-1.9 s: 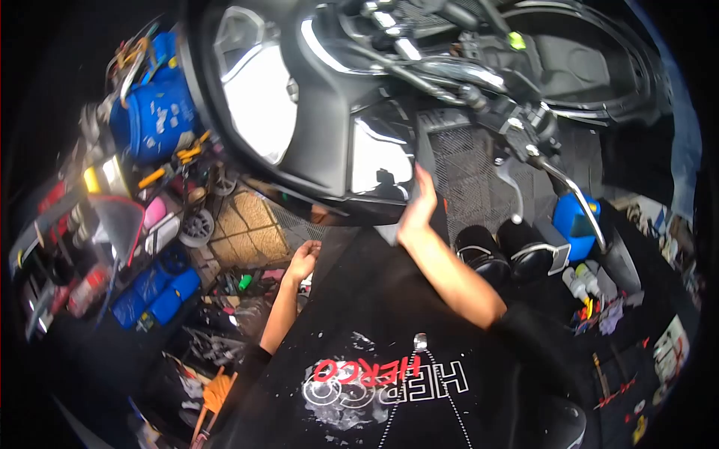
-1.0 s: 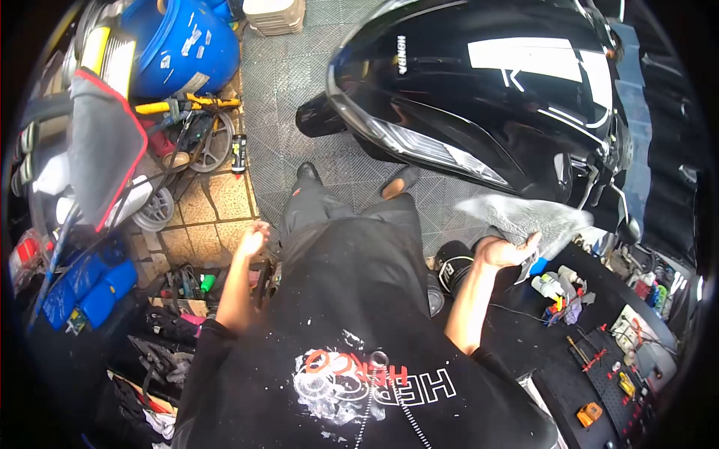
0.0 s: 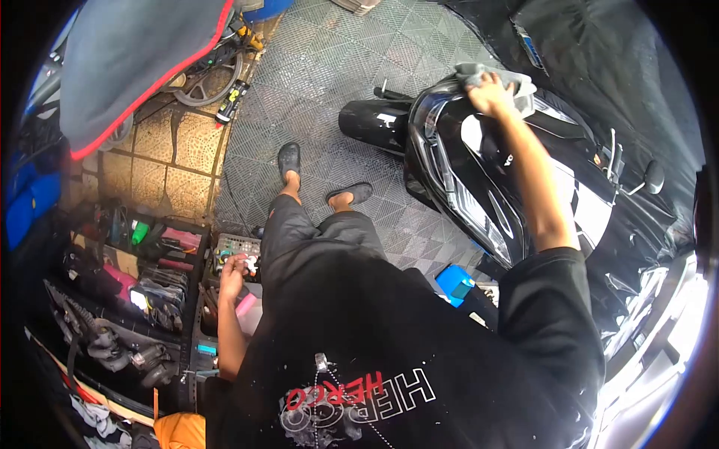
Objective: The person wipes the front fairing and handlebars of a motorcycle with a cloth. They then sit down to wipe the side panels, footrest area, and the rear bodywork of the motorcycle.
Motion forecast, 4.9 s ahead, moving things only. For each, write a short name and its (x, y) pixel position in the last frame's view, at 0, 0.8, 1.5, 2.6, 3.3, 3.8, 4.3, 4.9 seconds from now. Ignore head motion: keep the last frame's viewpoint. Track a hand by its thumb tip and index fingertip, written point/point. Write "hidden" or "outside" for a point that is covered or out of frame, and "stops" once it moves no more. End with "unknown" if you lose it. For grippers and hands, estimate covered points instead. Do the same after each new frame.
grey microfiber cloth: (494, 82) (451, 144) (458, 107) (470, 110) (450, 152) (463, 113) (474, 112) (465, 199)
left hand: (242, 261)/(246, 259) (446, 123)/(440, 103) (467, 121)/(490, 118) (475, 118)/(495, 120) (470, 159)/(476, 148) (472, 123)/(490, 119) (481, 124)/(501, 120) (487, 204)/(494, 179)
right hand: (467, 84)/(476, 76) (444, 161)/(435, 145) (460, 132)/(449, 119) (461, 129)/(452, 120) (451, 183)/(446, 180) (459, 135)/(454, 130) (471, 134)/(461, 126) (471, 237)/(468, 229)

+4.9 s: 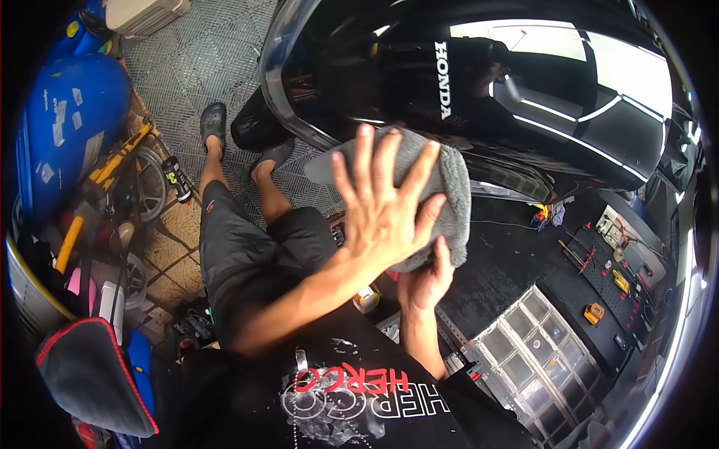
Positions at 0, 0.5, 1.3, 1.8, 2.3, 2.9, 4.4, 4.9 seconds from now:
grey microfiber cloth: (404, 196) (389, 184) (300, 78) (299, 33) (289, 210) (519, 298) hidden hidden
left hand: (439, 198)/(431, 145) (420, 180)/(415, 137) (340, 82)/(369, 33) (336, 50)/(372, 19) (296, 209)/(315, 162) (584, 331)/(603, 209) unknown
right hand: (443, 240)/(441, 212) (421, 225)/(429, 201) (321, 144)/(340, 121) (304, 109)/(304, 83) (294, 265)/(304, 244) (505, 365)/(490, 263) unknown

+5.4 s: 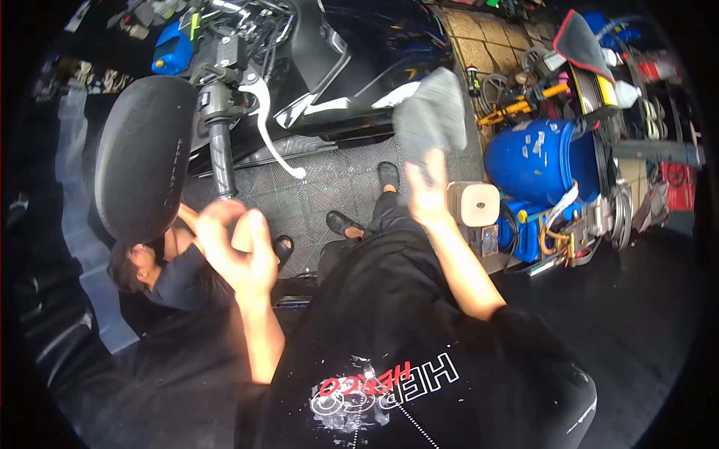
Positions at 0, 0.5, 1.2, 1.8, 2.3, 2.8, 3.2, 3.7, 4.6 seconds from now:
grey microfiber cloth: (430, 118) (399, 86) (456, 74) (449, 93) (442, 79) (427, 72) (446, 43) (428, 7) (350, 129)
left hand: (252, 211)/(240, 209) (241, 140)/(209, 135) (200, 160)/(183, 154) (201, 154)/(182, 153) (194, 165)/(180, 158) (207, 151)/(192, 144) (210, 147)/(188, 140) (207, 147)/(186, 136) (210, 158)/(184, 149)
right hand: (407, 176)/(415, 151) (373, 129)/(378, 93) (457, 53)/(465, 64) (448, 82)/(440, 85) (424, 95)/(433, 73) (391, 90)/(419, 68) (431, 29)/(446, 24) outside (390, 85)/(363, 83)

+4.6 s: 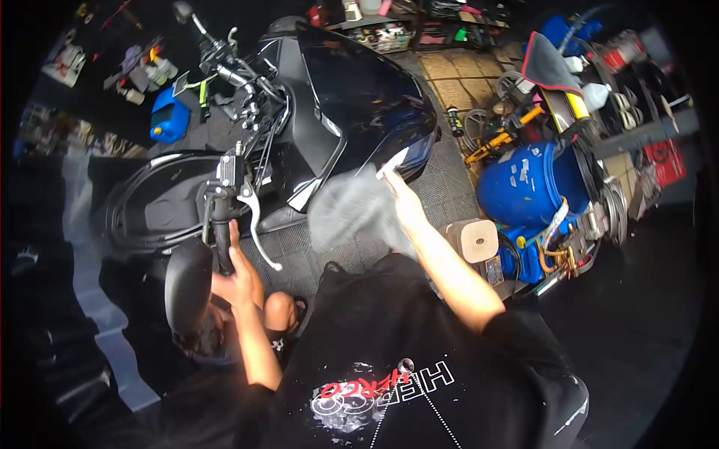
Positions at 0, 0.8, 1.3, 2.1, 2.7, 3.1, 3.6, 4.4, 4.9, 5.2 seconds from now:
grey microfiber cloth: (357, 213) (449, 190) (403, 88) (443, 152) (319, 235) (332, 262) (361, 248) (314, 208) (320, 206) (323, 205)
left hand: (238, 247)/(214, 240) (448, 177)/(424, 148) (409, 244)/(394, 238) (345, 290)/(339, 283) (306, 286)/(308, 277) (309, 255)/(310, 248) (366, 251)/(342, 230) (293, 210)/(279, 206) (299, 184)/(278, 173) (302, 182)/(284, 178)
right hand: (385, 171)/(362, 170) (479, 214)/(445, 182) (407, 127)/(397, 91) (446, 149)/(438, 141) (328, 269)/(300, 245) (359, 310)/(329, 288) (360, 238)/(358, 227) (325, 201)/(339, 203) (332, 188)/(345, 200) (336, 193)/(351, 202)

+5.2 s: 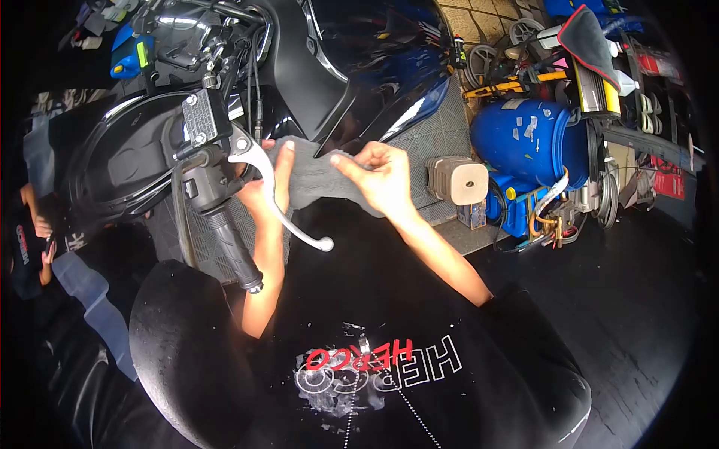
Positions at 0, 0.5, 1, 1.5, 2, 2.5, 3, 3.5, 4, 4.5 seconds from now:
grey microfiber cloth: (318, 177) (334, 168) (333, 166) (322, 176) (326, 173) (338, 186) (369, 205) (389, 208) (343, 174) (393, 203)
left hand: (289, 146)/(264, 141) (320, 170)/(276, 166) (297, 167)/(284, 169) (280, 136)/(257, 136) (295, 147)/(279, 144) (314, 183)/(304, 177) (334, 211)/(324, 208) (372, 249)/(374, 221) (303, 253)/(305, 242) (279, 244)/(282, 236)
right hand: (336, 161)/(354, 171) (371, 135)/(382, 136) (359, 146)/(374, 150) (347, 151)/(362, 162) (360, 161)/(370, 167) (365, 180)/(377, 184) (396, 206)/(397, 195) (399, 209)/(416, 179) (311, 220)/(300, 193) (397, 211)/(408, 186)

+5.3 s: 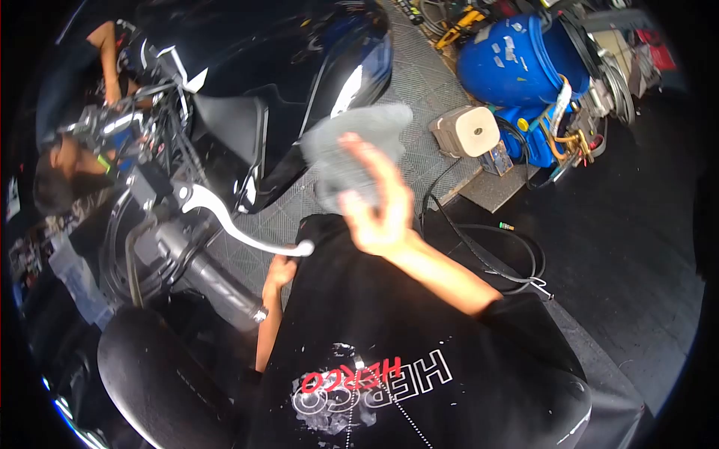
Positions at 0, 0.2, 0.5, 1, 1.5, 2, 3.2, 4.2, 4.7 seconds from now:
grey microfiber cloth: (354, 152) (319, 121) (378, 77) (403, 39) (392, 78) (314, 195) (258, 146) (383, 105) (392, 119)
left hand: (294, 257)/(296, 250) (291, 254)/(293, 250) (310, 265)/(313, 264) (386, 240)/(374, 272) (348, 238)/(348, 246) (285, 275)/(285, 276) (333, 200)/(334, 197) (331, 198)/(331, 195) (327, 180)/(314, 178)
right hand: (341, 193)/(346, 147) (299, 177)/(293, 130) (356, 78)/(366, 49) (409, 31)/(398, 25) (400, 69)/(386, 63) (348, 189)/(328, 173) (277, 150)/(259, 149) (373, 113)/(352, 108) (408, 131)/(408, 114)

